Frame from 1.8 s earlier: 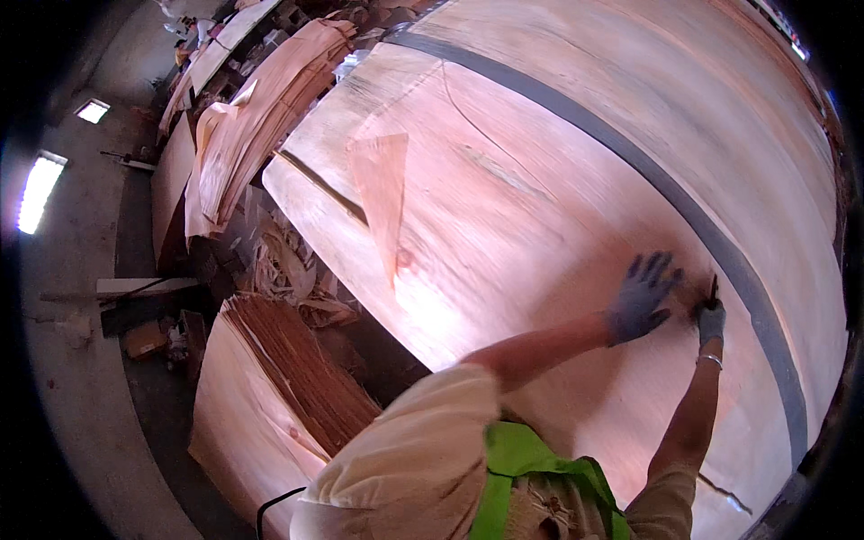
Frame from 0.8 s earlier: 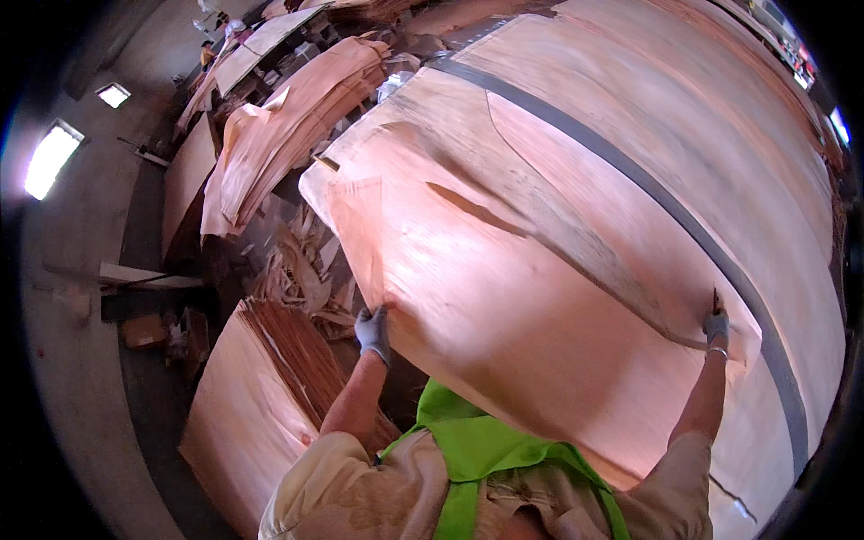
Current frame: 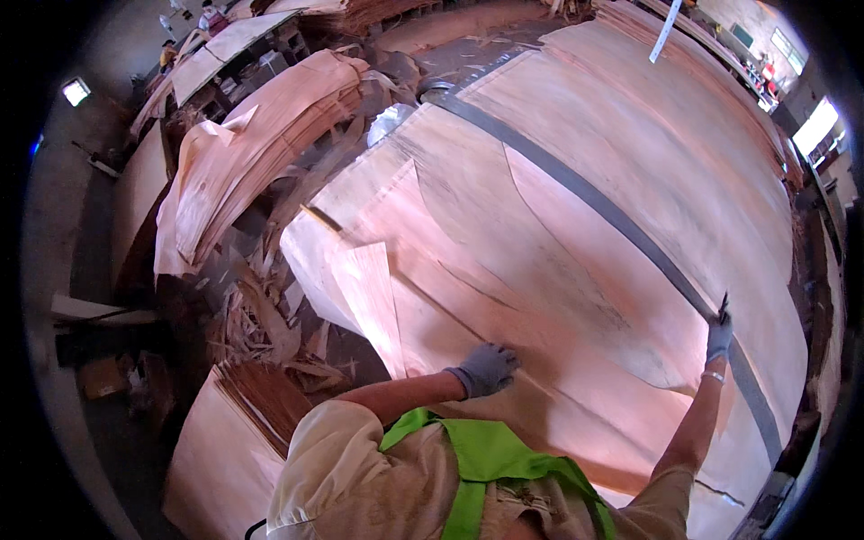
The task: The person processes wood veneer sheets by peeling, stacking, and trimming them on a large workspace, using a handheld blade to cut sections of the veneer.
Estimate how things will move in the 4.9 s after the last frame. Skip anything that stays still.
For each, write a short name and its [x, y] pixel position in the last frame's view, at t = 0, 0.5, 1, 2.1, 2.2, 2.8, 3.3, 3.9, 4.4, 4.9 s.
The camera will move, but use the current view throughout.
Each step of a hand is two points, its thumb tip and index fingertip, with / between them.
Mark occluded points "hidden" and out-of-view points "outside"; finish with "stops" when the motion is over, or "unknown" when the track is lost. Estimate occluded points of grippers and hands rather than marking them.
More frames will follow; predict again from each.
black handheld blade: [724, 306] [674, 45] [664, 49] [577, 269] [572, 268] [556, 287] [509, 285] [535, 202] [512, 165] [502, 195]
large pink veneer sheet: [520, 358] [504, 329] stops
white perforated tape strip: [666, 30] [666, 30] [622, 68] [556, 268] [556, 256] [539, 267] [501, 267] [514, 192] [503, 193] [489, 182]
long curved pink veneer patch: [607, 250] [607, 250] [607, 250] [607, 250] [607, 250] [591, 261] [580, 253] [592, 263] stops
left hand: [511, 378]/[515, 363] [486, 257]/[494, 234] [573, 52]/[571, 37] [504, 251]/[515, 244] [508, 244]/[520, 237] [537, 243]/[553, 240] [534, 251]/[544, 253] [499, 199]/[507, 179] [492, 178]/[499, 166] [482, 177]/[491, 162]
right hand: [712, 316]/[718, 309] [653, 36]/[658, 38] [638, 34]/[624, 37] [563, 256]/[558, 260] [559, 256]/[555, 260] [542, 277]/[538, 284] [493, 278]/[490, 284] [518, 201]/[516, 207] [498, 166]/[497, 173] [480, 191]/[497, 180]

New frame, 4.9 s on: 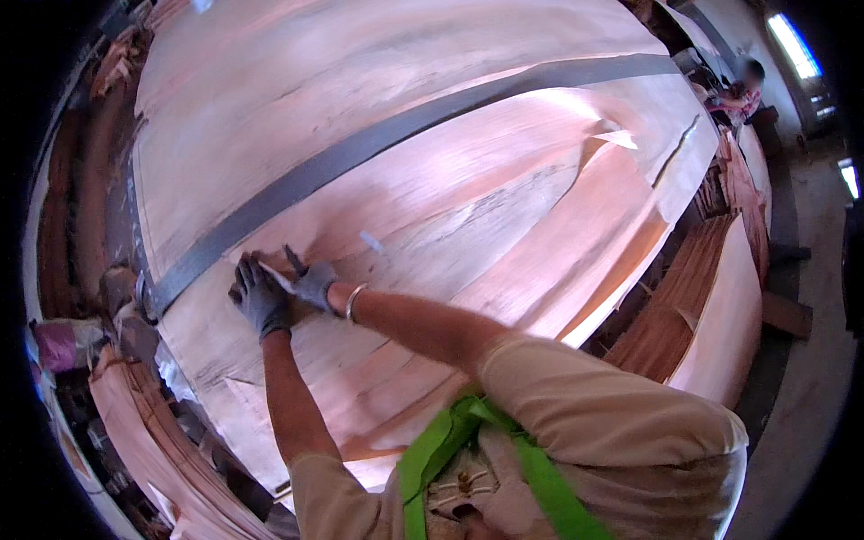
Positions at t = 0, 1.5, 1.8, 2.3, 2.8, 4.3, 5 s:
black handheld blade: [296, 262] [576, 140] [627, 152] [620, 107] [600, 92] [539, 272] [611, 297]
large pink veneer sheet: [506, 304] [506, 304] [506, 304] [506, 304] [506, 304] [506, 304] [460, 292]
pale cracked veneer sheet: [445, 263] [445, 263] [445, 263] [445, 263] [445, 263] [445, 263] [419, 284]
white perforated tape strip: [277, 277] [568, 134] [621, 152] [611, 110] hidden hidden hidden
long curved pink veneer patch: [425, 182] [427, 168] [453, 157] [431, 148] stops
left hand: [265, 276]/[250, 254] [560, 145]/[566, 128] [581, 126]/[583, 112] [594, 108]/[596, 102] [593, 103]/[596, 98] [338, 488]/[336, 483] [374, 472]/[385, 472]
right hand: [284, 291]/[275, 261] [575, 143]/[571, 141] [628, 158]/[626, 158] [618, 112]/[615, 113] [600, 101]/[599, 103] [535, 284]/[531, 266] [605, 299]/[601, 303]

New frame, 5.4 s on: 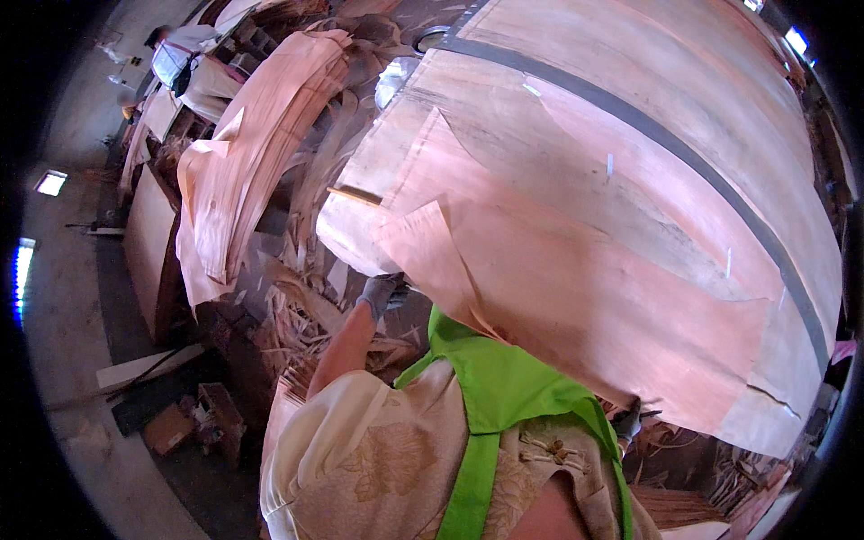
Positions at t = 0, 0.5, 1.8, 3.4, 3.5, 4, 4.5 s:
black handheld blade: [645, 414] [652, 417] [645, 370] [582, 184] [501, 131] [432, 78] [481, 106]
large pink veneer sheet: [567, 297] [552, 282] [553, 203] [487, 161] [480, 160] [487, 171] [487, 171]
pale cracked veneer sheet: [587, 216] [578, 209] [451, 60] stops
left hand: [400, 272]/[404, 278] [384, 260]/[379, 258] [405, 143]/[400, 128] [423, 105]/[426, 104] [426, 95]/[428, 93] [427, 94]/[425, 81] [427, 93]/[427, 83]
right hand: [641, 397]/[635, 406] [654, 407]/[653, 408] [643, 347]/[638, 361] [573, 194]/[570, 188] [500, 139]/[502, 131] [438, 81]/[443, 84] [487, 112]/[494, 112]

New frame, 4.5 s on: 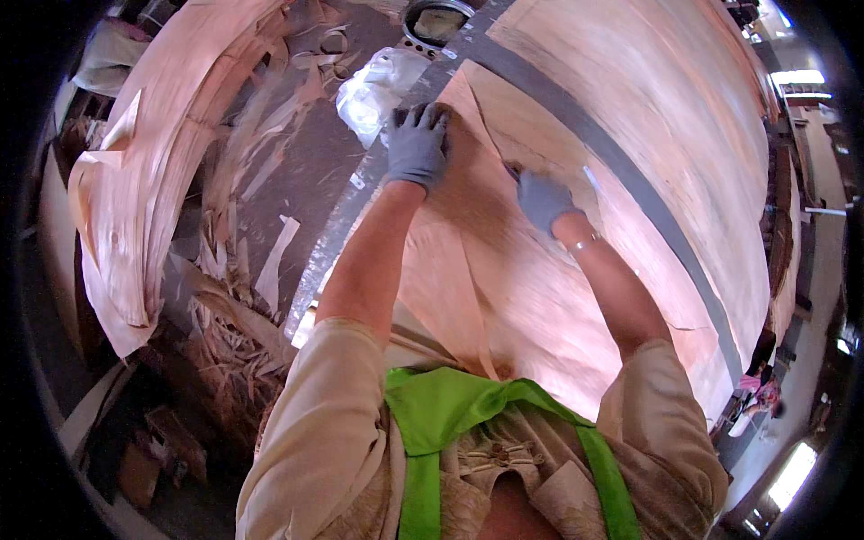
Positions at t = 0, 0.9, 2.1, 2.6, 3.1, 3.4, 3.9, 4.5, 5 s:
black handheld blade: [514, 171] [426, 168] [576, 230] [511, 152] [669, 268] [690, 443] [446, 329] [539, 351] hidden
large pink veneer sheet: [533, 297] [533, 297] [533, 297] [533, 297] [533, 297] [533, 297] [553, 365] [601, 391] [601, 391]
small triangular pink veneer patch: hidden hidden [480, 165] [480, 165] [480, 165] [480, 165] [474, 163] [472, 183] [470, 157]
left hand: [445, 137]/[445, 117] [399, 193]/[402, 179] [430, 196]/[434, 171] [427, 194]/[431, 169] [427, 193]/[432, 170] [429, 191]/[434, 169] [426, 171]/[428, 159] [422, 166]/[421, 152] [596, 118]/[611, 106]
right hand: [524, 187]/[528, 183] [443, 179]/[446, 176] [588, 237]/[591, 230] [511, 171]/[520, 166] [657, 278]/[657, 278] [679, 428]/[691, 435] [453, 346]/[466, 332] [537, 358]/[539, 343] unknown

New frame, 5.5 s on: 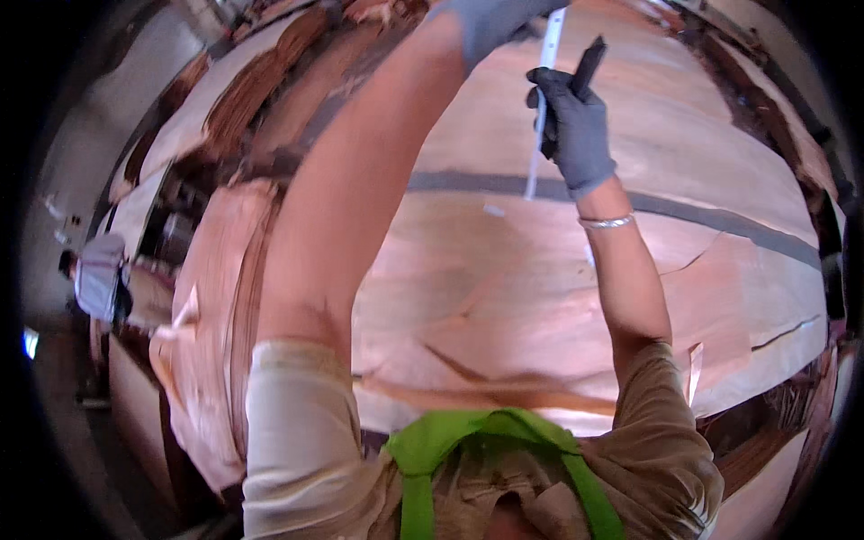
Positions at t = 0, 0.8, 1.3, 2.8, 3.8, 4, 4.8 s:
black handheld blade: [585, 73] [429, 292] [416, 289] [490, 271] [451, 282] [439, 283] [546, 325]
white perforated tape strip: [543, 108] [413, 297] [404, 300] [477, 281] [441, 300] hidden hidden
left hand: outside/[547, 5] [345, 291]/[345, 273] [379, 290]/[385, 280] [448, 271]/[464, 264] [425, 290]/[438, 278] [415, 275]/[425, 259] [423, 261]/[429, 237]
right hand: [543, 73]/[531, 80] [413, 301]/[416, 310] [402, 300]/[404, 309] [473, 272]/[475, 282] [433, 289]/[433, 293] [426, 289]/[424, 293] [539, 328]/[550, 326]

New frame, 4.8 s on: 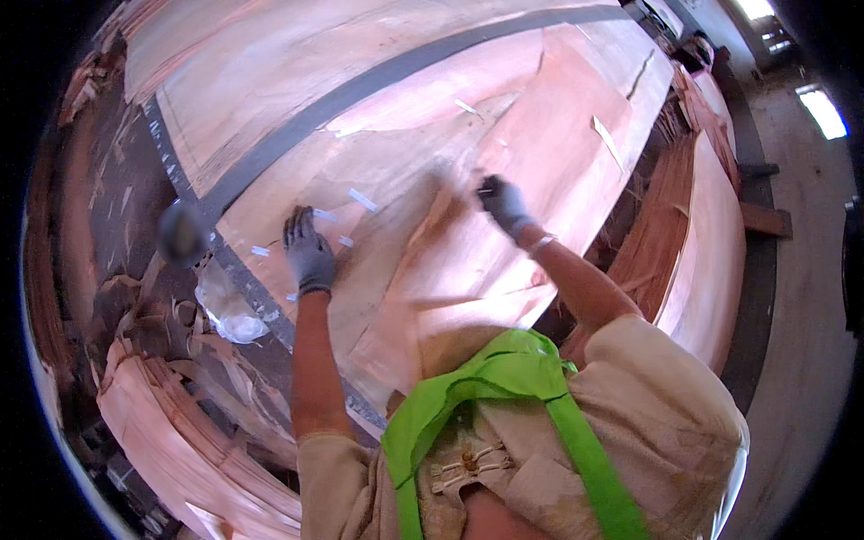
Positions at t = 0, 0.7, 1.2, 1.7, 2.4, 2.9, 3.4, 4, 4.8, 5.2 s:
black handheld blade: [483, 192] [572, 249] [566, 314] [548, 321] hidden hidden hidden [428, 346] hidden hidden
large pink veneer sheet: [520, 196] [539, 207] [525, 213] [461, 255] outside outside [155, 493] [114, 418] hidden hidden
pale cracked veneer sheet: [425, 169] [425, 169] [425, 169] [425, 169] [425, 169] [425, 169] [425, 169] [443, 193] [451, 209] [516, 240]
long curved pink veneer patch: [445, 88] [445, 88] [445, 88] [445, 88] [445, 88] [445, 88] [445, 88] [445, 88] [475, 81] hidden
small triangular pink veneer patch: [290, 256] [290, 256] [290, 256] [290, 256] [290, 256] [290, 256] [290, 256] [290, 256] [305, 243] hidden
left hand: [330, 235]/[316, 206] [477, 302]/[474, 300] [465, 274]/[451, 239] [423, 281]/[410, 272] outside outside [226, 512]/[209, 506] [169, 385]/[167, 372] [279, 187]/[289, 173] [454, 402]/[464, 383]
right hand: [481, 198]/[486, 190] [564, 251]/[556, 249] [564, 306]/[556, 307] [553, 310]/[542, 310] [194, 425]/[193, 434] [132, 507]/[140, 511] [215, 417]/[213, 408] [415, 356]/[437, 360] [342, 391]/[357, 384] [315, 371]/[329, 361]

